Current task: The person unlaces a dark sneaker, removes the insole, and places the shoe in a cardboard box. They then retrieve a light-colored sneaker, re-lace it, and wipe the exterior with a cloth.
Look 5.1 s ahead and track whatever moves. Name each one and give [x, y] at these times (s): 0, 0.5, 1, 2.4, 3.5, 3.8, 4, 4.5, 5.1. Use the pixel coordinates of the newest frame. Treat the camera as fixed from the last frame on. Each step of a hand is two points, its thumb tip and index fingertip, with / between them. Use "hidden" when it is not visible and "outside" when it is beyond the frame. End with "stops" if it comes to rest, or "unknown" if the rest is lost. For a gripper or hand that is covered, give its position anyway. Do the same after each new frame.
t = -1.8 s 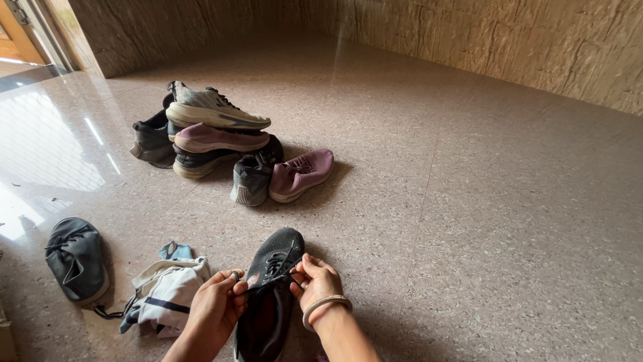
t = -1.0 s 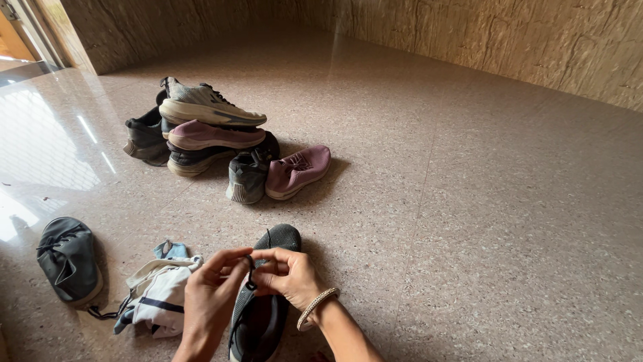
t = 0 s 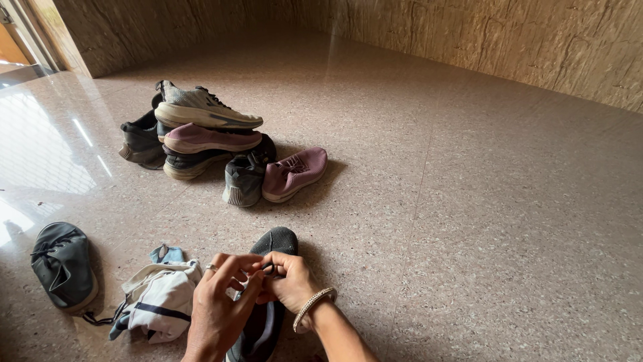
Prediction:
left hand: [258, 276]/[257, 260] [259, 282]/[258, 264] [251, 264]/[248, 258] [258, 278]/[257, 273] [265, 280]/[253, 274] [267, 284]/[253, 281] [270, 281]/[259, 276] [246, 296]/[238, 293] [256, 318]/[254, 263]
right hand: [257, 282]/[255, 270] [265, 258]/[263, 262] [256, 267]/[260, 267] [262, 270]/[266, 270] [264, 261]/[271, 280] [268, 263]/[271, 282] [267, 260]/[268, 280] [275, 269]/[283, 279] [266, 283]/[276, 255]

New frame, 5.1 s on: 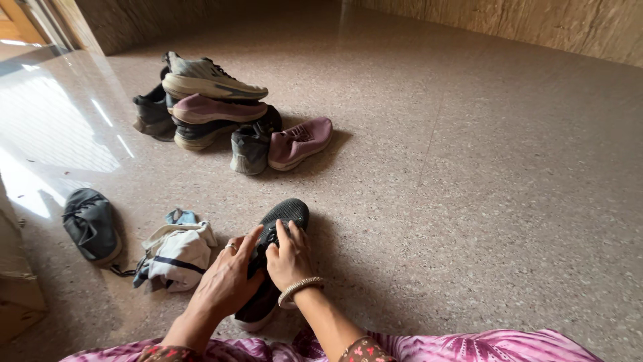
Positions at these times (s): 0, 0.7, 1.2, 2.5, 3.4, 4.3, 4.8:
black lace-up sneaker: [268, 261] [256, 243] [142, 173] [55, 119] [114, 140] [109, 119] [109, 119]
left hand: [262, 272]/[259, 222] [236, 261]/[229, 240] [143, 209]/[92, 167] [86, 140]/outside [122, 150]/[109, 132] [121, 108]/[103, 85] [130, 85]/[126, 46]
right hand: [272, 243]/[281, 218] [256, 255]/[262, 208] [169, 222]/[138, 174] [125, 139]/[130, 142] [160, 139]/[166, 147] [141, 117]/[119, 87] [150, 112]/[121, 64]

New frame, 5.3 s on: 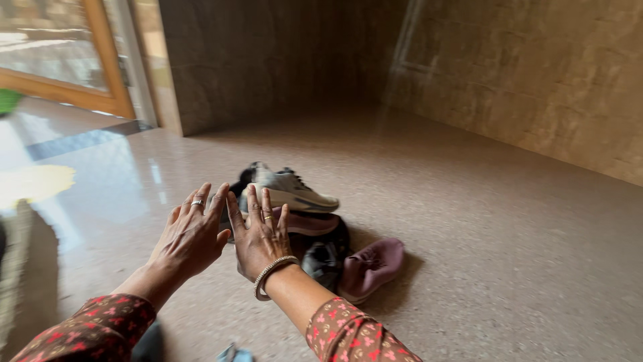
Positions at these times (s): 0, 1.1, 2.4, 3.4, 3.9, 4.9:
cream sneaker with black laces: [286, 191] [261, 188] outside outside outside outside
left hand: [229, 233]/[223, 181] [243, 200]/[240, 173] outside outside outside outside
right hand: [245, 245]/[230, 189] [250, 250]/[246, 186] outside outside outside outside

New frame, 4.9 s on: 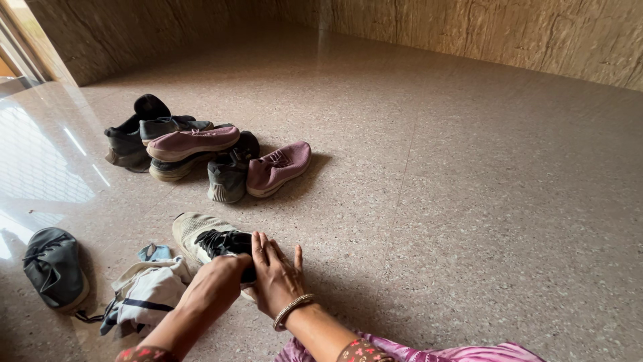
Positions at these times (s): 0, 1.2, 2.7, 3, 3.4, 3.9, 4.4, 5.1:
cream sneaker with black laces: [223, 247] [215, 247] [213, 251] [212, 251] [209, 261] [206, 264] [208, 264] [215, 259]
white cloth with navy stripes: [147, 296] [147, 296] [147, 296] [147, 296] [138, 305] [127, 311] stops
left hand: [241, 269]/[246, 271] [250, 273]/[247, 260] [251, 266]/[248, 263] [253, 268]/[251, 262] [254, 277]/[253, 272] [266, 287]/[250, 268] [262, 281]/[259, 269] [269, 263]/[264, 265]
right hand: [256, 287]/[262, 231] [259, 289]/[266, 235] [256, 284]/[268, 223] [264, 286]/[269, 227] [284, 278]/[269, 225] [259, 291]/[274, 230] [256, 295]/[276, 234] [288, 266]/[282, 238]

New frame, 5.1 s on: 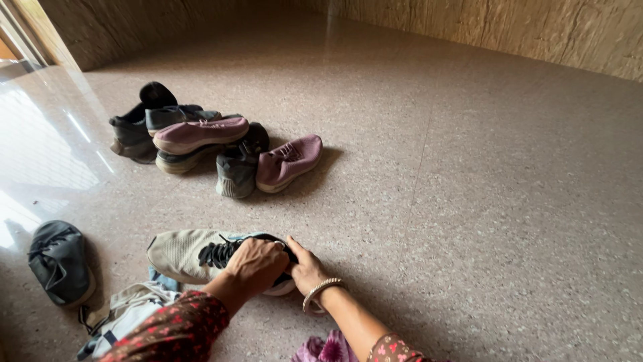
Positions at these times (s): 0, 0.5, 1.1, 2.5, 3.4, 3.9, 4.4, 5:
cream sneaker with black laces: [220, 259] [217, 268] [211, 269] [218, 259] [224, 255] [222, 260] [196, 260] [190, 256]
dark insole: hidden hidden hidden hidden hidden [263, 248] [268, 210] [320, 207]
left hand: [276, 263]/[271, 265] [269, 268]/[270, 267] [275, 277]/[273, 272] [267, 275]/[275, 260] [250, 239]/[257, 228] [265, 267]/[249, 226] [240, 270]/[236, 229] [289, 215]/[291, 199]
right hand: [296, 267]/[289, 237] [285, 271]/[292, 256] [291, 264]/[286, 251] [288, 265]/[289, 251] [264, 249]/[276, 238] [275, 241]/[279, 238] [319, 187]/[307, 181] [368, 154]/[349, 162]

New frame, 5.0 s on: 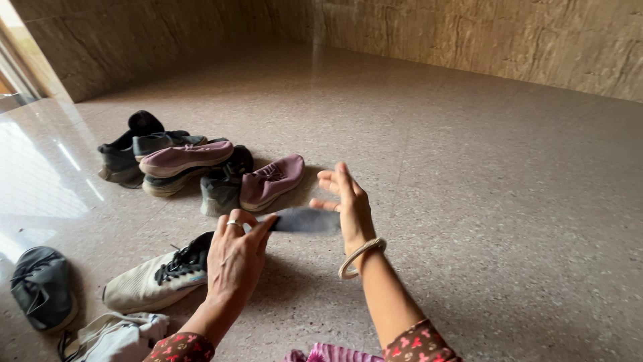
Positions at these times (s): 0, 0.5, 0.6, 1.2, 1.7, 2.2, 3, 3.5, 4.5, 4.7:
cream sneaker with black laces: [171, 274] [171, 274] [171, 274] [180, 274] [222, 265] [228, 293] [250, 299] [244, 305] [241, 303] [240, 302]
dark insole: [297, 221] [317, 244] [312, 246] [315, 260] stops
left hand: [268, 230]/[271, 215] [281, 250]/[293, 224] [282, 257]/[285, 231] [238, 283]/[246, 248] [234, 302]/[239, 305] [214, 278]/[207, 254] [233, 280]/[236, 265] [226, 281]/[228, 268] [226, 273]/[231, 271] [229, 276]/[232, 274]
right hand: [340, 172]/[325, 179] [325, 243]/[313, 226] [324, 241]/[315, 229] [272, 277]/[255, 243] [254, 314]/[243, 268] [239, 296]/[250, 279] [244, 273]/[243, 265] [245, 270]/[248, 261] [238, 273]/[242, 271] [240, 273]/[244, 270]

